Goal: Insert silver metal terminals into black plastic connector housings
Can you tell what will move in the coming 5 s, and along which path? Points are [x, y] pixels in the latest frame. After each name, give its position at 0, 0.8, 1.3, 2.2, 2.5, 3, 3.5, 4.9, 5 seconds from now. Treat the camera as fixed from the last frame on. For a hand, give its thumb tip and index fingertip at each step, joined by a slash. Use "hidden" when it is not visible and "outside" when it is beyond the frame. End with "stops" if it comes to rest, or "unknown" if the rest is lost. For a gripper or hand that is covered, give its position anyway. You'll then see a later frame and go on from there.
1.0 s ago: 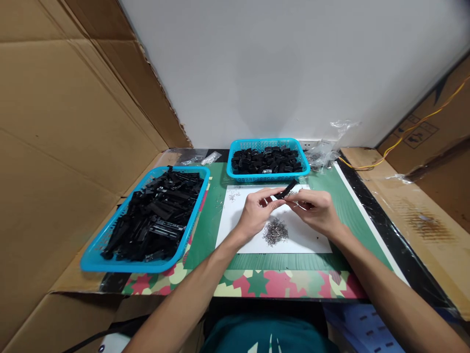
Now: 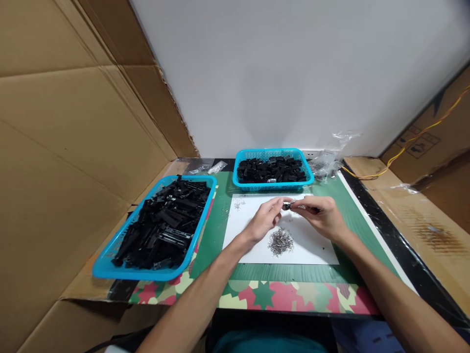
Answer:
black plastic connector housing: [289, 206] [284, 214] [285, 215] [285, 215] stops
left hand: [288, 201]/[292, 202] [285, 217]/[285, 213] [286, 220]/[288, 216] stops
right hand: [294, 208]/[291, 210] [290, 211]/[287, 212] [289, 214]/[289, 217] [289, 216]/[292, 219] [289, 217]/[294, 221] [292, 213]/[290, 217] [305, 198]/[300, 198] [289, 205]/[294, 208] [290, 205]/[293, 209]

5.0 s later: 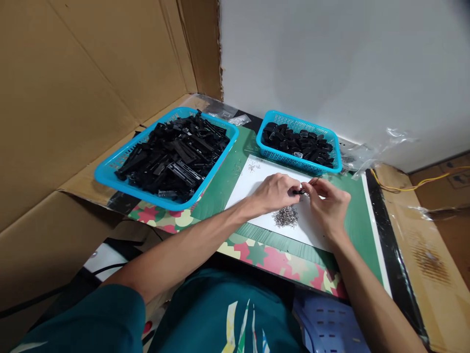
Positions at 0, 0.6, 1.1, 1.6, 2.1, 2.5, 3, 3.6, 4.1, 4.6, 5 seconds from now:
black plastic connector housing: [298, 191] [304, 176] [302, 174] [301, 161] [292, 116] hidden hidden hidden hidden hidden hidden
black plastic connector housing: hidden hidden hidden hidden hidden hidden hidden hidden [276, 118] [297, 177] [297, 177]
thin metal pick tool: hidden [336, 175] [338, 176] hidden hidden hidden [303, 201] [300, 196] [313, 188] [328, 179] [325, 184]
left hand: [297, 194]/[296, 195] [297, 182]/[300, 176] [293, 176]/[299, 173] [291, 161]/[295, 157] [293, 123]/[292, 122] [283, 107]/[284, 112] [211, 132]/[208, 134] [211, 132]/[204, 130] [289, 77]/[279, 103] [319, 180]/[307, 184] [316, 178]/[303, 189]
right hand: [306, 183]/[306, 188] [349, 177]/[345, 174] [338, 172]/[328, 182] [336, 171]/[324, 179] [321, 176]/[307, 179] [316, 179]/[307, 184] [299, 203]/[297, 204] [299, 198]/[295, 198] [305, 189]/[303, 194] [314, 180]/[310, 185] [311, 183]/[307, 186]

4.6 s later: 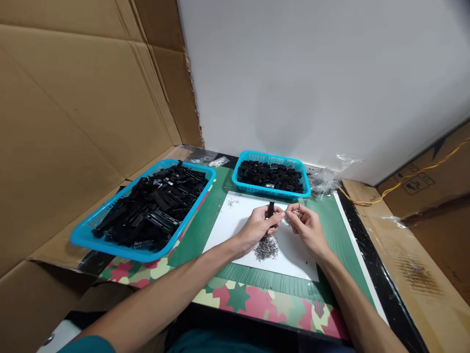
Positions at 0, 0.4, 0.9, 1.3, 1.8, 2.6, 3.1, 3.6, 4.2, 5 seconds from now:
black plastic connector housing: [270, 211] [271, 211] [268, 210] [268, 209] [268, 210] [271, 208] [273, 200] [271, 210] [281, 217] [281, 227]
thin metal pick tool: [299, 208] [298, 213] hidden hidden hidden hidden hidden hidden [300, 219] [298, 219]
left hand: [286, 212]/[283, 215] [285, 210]/[279, 220] [284, 208]/[278, 218] [284, 209]/[281, 218] [286, 214]/[285, 213] [281, 212]/[282, 210] [275, 201]/[272, 196] [282, 211]/[279, 214] [281, 224]/[286, 221] [280, 230]/[284, 230]
right hand: [286, 211]/[286, 215] [284, 214]/[284, 217] [284, 215]/[284, 215] [287, 215]/[287, 217] [287, 214]/[287, 216] [284, 215]/[285, 218] [292, 209]/[294, 214] [285, 221]/[289, 225] [294, 224]/[304, 229] [290, 228]/[295, 230]

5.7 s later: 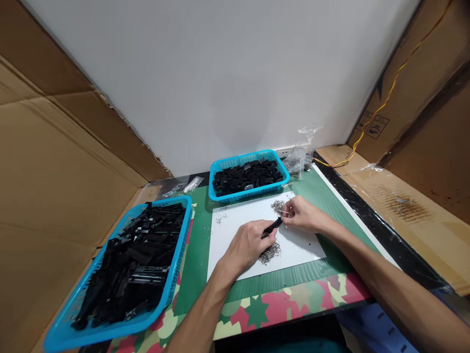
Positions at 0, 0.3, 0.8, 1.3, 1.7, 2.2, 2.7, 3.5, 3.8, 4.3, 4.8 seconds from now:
black plastic connector housing: [272, 227] [270, 227] [269, 224] [273, 225] [274, 225] [277, 224] [275, 228] [215, 221] [218, 222] [216, 220] [245, 212]
thin metal pick tool: [284, 211] [284, 214] [284, 207] [299, 195] [305, 198] [292, 205] [292, 207] hidden hidden hidden hidden
left hand: [275, 230]/[278, 233] [273, 230]/[269, 241] [274, 229]/[275, 235] [277, 229]/[280, 217] [279, 229]/[282, 219] [282, 230]/[283, 219] [280, 230]/[284, 222] [216, 215]/[222, 212] [220, 215]/[226, 212] [220, 217]/[226, 214] [255, 217]/[255, 216]
right hand: [286, 220]/[287, 223] [283, 220]/[285, 222] [281, 218]/[287, 220] [291, 194]/[292, 203] [295, 194]/[290, 200] [285, 202]/[287, 208] [287, 202]/[287, 210] [241, 210]/[241, 205] [242, 209]/[241, 207] [241, 209]/[241, 207] [257, 222]/[262, 219]

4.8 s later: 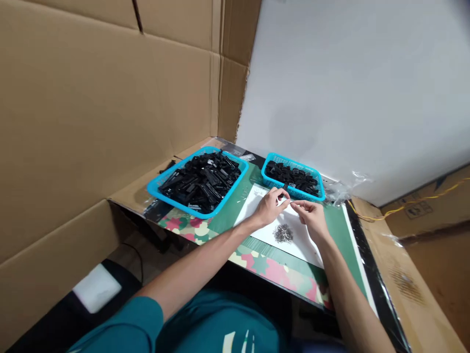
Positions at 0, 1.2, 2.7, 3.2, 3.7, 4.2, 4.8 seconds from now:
black plastic connector housing: [283, 193] [293, 212] [292, 215] stops
left hand: [288, 200]/[288, 201] [294, 214]/[298, 211] [295, 219]/[297, 216] stops
right hand: [290, 203]/[289, 206] [305, 209]/[307, 213] [299, 215]/[302, 221] [297, 212]/[297, 220] [311, 204]/[304, 212] [298, 215]/[299, 224] [297, 216]/[299, 223]

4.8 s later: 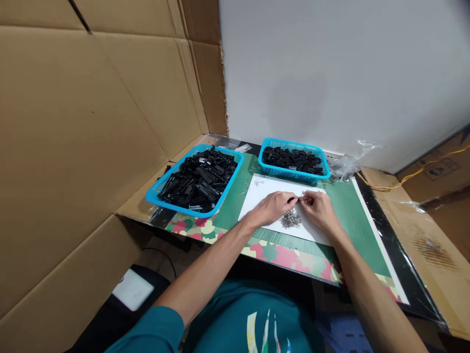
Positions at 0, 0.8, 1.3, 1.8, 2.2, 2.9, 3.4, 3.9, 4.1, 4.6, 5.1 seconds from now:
black plastic connector housing: [292, 199] [293, 200] [296, 202] [297, 202] [298, 199] [295, 187] [295, 188] [294, 188] stops
thin metal pick tool: hidden [326, 181] [314, 189] [314, 190] [316, 189] [336, 204] hidden hidden hidden hidden hidden
left hand: [297, 200]/[300, 203] [296, 202]/[300, 203] [300, 204]/[302, 203] [300, 205]/[303, 204] [301, 202]/[303, 202] [297, 192]/[300, 188] [297, 192]/[298, 195] stops
right hand: [300, 199]/[304, 205] [328, 185]/[323, 181] [304, 190]/[304, 193] [305, 191]/[305, 194] [304, 190]/[304, 193] [336, 199]/[334, 205] [331, 214]/[333, 218] [324, 210]/[328, 214] [321, 206]/[325, 213] [297, 209]/[296, 212] [297, 199]/[299, 203]

